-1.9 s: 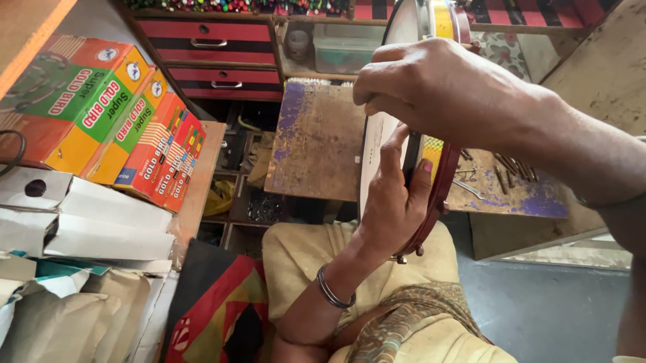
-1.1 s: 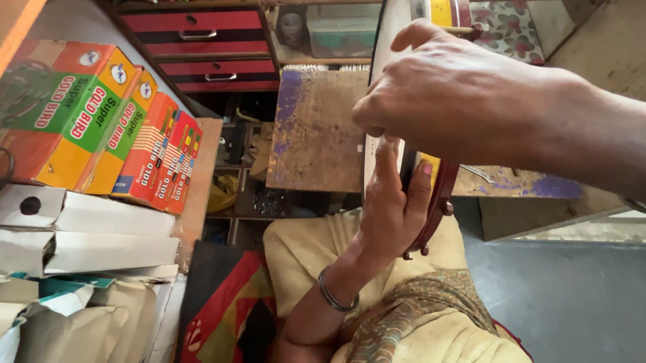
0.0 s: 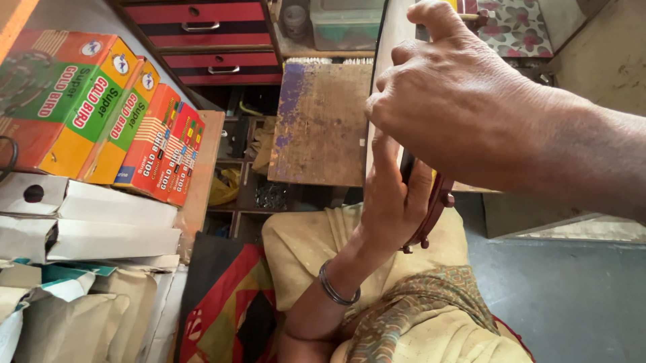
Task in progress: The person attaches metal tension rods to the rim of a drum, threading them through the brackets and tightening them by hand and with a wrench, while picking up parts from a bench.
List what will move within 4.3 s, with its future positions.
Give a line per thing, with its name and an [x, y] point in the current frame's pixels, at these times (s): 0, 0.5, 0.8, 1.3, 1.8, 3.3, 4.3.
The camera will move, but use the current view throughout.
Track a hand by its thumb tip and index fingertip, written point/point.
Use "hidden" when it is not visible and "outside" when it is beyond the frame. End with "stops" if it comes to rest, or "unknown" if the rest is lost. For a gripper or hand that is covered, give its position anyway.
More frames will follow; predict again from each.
red and gold drum with white head: [419, 106] [421, 104] [421, 104] [419, 103] [417, 104] [425, 104] [407, 99]
brass tension rod: hidden [421, 117] [421, 117] [421, 117] [421, 116] [431, 111] [408, 111]
left hand: [427, 157]/[396, 117] [425, 157]/[388, 119] [428, 154]/[390, 115] [427, 154]/[391, 117] [425, 154]/[392, 119] [411, 151]/[380, 105] [394, 135]/[367, 91]
right hand: [420, 125]/[404, 121] [436, 107]/[441, 92] [432, 110]/[433, 97] [432, 104]/[426, 89] [437, 98]/[429, 76] [452, 38]/[439, 22] [444, 6]/[423, 8]

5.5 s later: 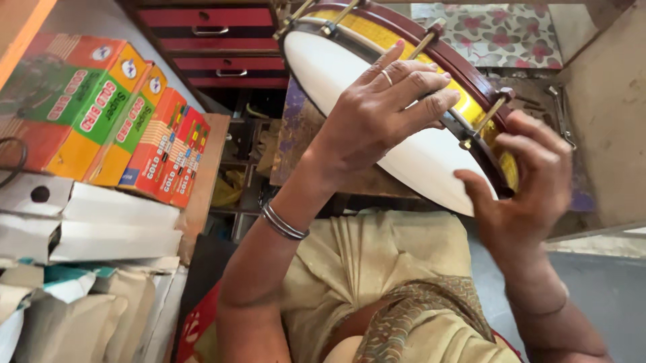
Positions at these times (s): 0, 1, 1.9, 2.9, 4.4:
red and gold drum with white head: [404, 111] [411, 58] [408, 73] [366, 94] [404, 105]
brass tension rod: [486, 120] [500, 17] [482, 17] [351, 71] [388, 118]
left hand: [436, 121]/[452, 95] [483, 39]/[482, 10] [471, 55]/[458, 20] [333, 101]/[333, 65] [428, 148]/[341, 71]
right hand: [455, 160]/[505, 132] [501, 45]/[507, 38] [480, 38]/[485, 50] [401, 180]/[431, 122] [466, 157]/[467, 151]

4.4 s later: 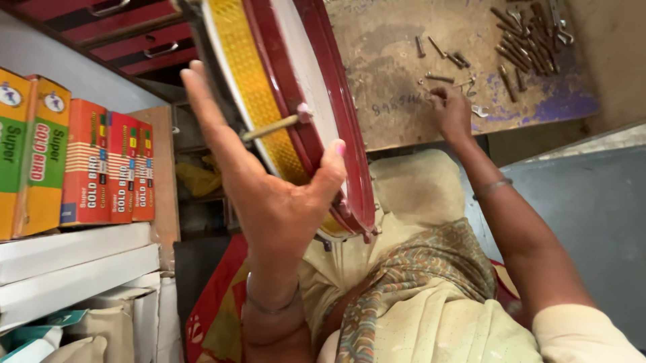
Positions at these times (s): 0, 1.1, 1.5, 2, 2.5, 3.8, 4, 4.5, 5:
red and gold drum with white head: [288, 106] [289, 93] [289, 100] [300, 112] [306, 115] [309, 113] stops
brass tension rod: [273, 127] [297, 140] [304, 141] [316, 146] [319, 147] [320, 153] [321, 152] [325, 149] [324, 146]
small silver nut: hidden hidden [392, 89] [369, 120] [364, 124] [368, 131] [373, 129] [370, 123] [363, 125]
left hand: [335, 145]/[190, 89] [354, 159]/[205, 86] [362, 161]/[209, 90] [371, 167]/[215, 98] [373, 166]/[219, 101] [377, 180]/[218, 108] [376, 177]/[219, 109] [379, 171]/[224, 103] [375, 175]/[223, 100]
right hand: [433, 97]/[432, 90] [419, 88]/[419, 89] [393, 82]/[391, 74] [373, 129]/[389, 121] [367, 135]/[371, 111] [366, 139]/[375, 118] [371, 129]/[378, 118] [375, 113]/[382, 118] [369, 122]/[391, 141]

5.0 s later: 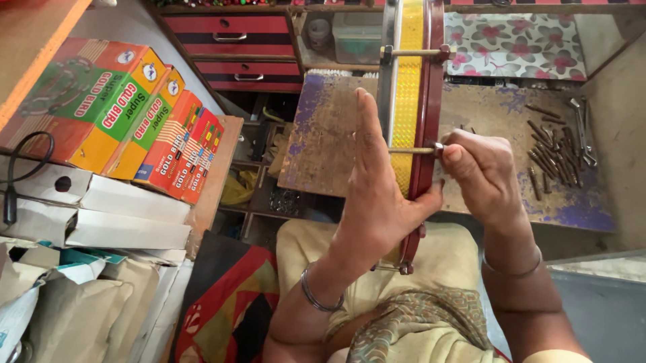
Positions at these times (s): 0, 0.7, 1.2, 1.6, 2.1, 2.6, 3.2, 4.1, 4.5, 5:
red and gold drum with white head: [412, 123] [407, 120] [411, 121] [417, 123] [415, 120] [413, 119] [411, 121] [411, 117] [422, 130] [436, 123]
brass tension rod: [412, 150] [407, 139] [412, 140] [418, 140] [414, 140] [413, 139] [409, 142] [415, 132] [457, 124] [494, 125]
small silver nut: [439, 148] [438, 137] [443, 139] [450, 136] [444, 138] [444, 139] [443, 146] [450, 134] [490, 116] [525, 110]
left hand: [439, 187]/[360, 97] [436, 178]/[353, 84] [440, 180]/[358, 85] [445, 179]/[364, 84] [441, 178]/[363, 83] [445, 181]/[344, 91] [428, 183]/[365, 109] [433, 180]/[371, 125] [421, 133]/[437, 104] [462, 155]/[478, 115]
right hand: [448, 145]/[454, 168] [441, 142]/[447, 141] [459, 126]/[450, 159] [467, 122]/[453, 138] [448, 142]/[452, 131] [442, 146]/[454, 139] [440, 148]/[448, 143] [449, 138]/[461, 130] [494, 119]/[497, 109] [528, 112]/[531, 105]

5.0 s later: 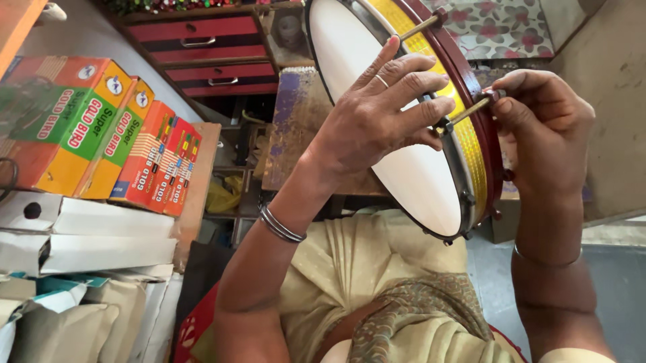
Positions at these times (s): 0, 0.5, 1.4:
red and gold drum with white head: [409, 116] [411, 106] [366, 86]
brass tension rod: [466, 113] [456, 99] [347, 62]
small silver nut: [497, 95] [481, 80] [369, 36]
left hand: [437, 146]/[449, 104] [427, 138]/[434, 90] [343, 93]/[333, 57]
right hand: [500, 96]/[502, 89] [517, 84]/[519, 78] [458, 158]/[459, 153]

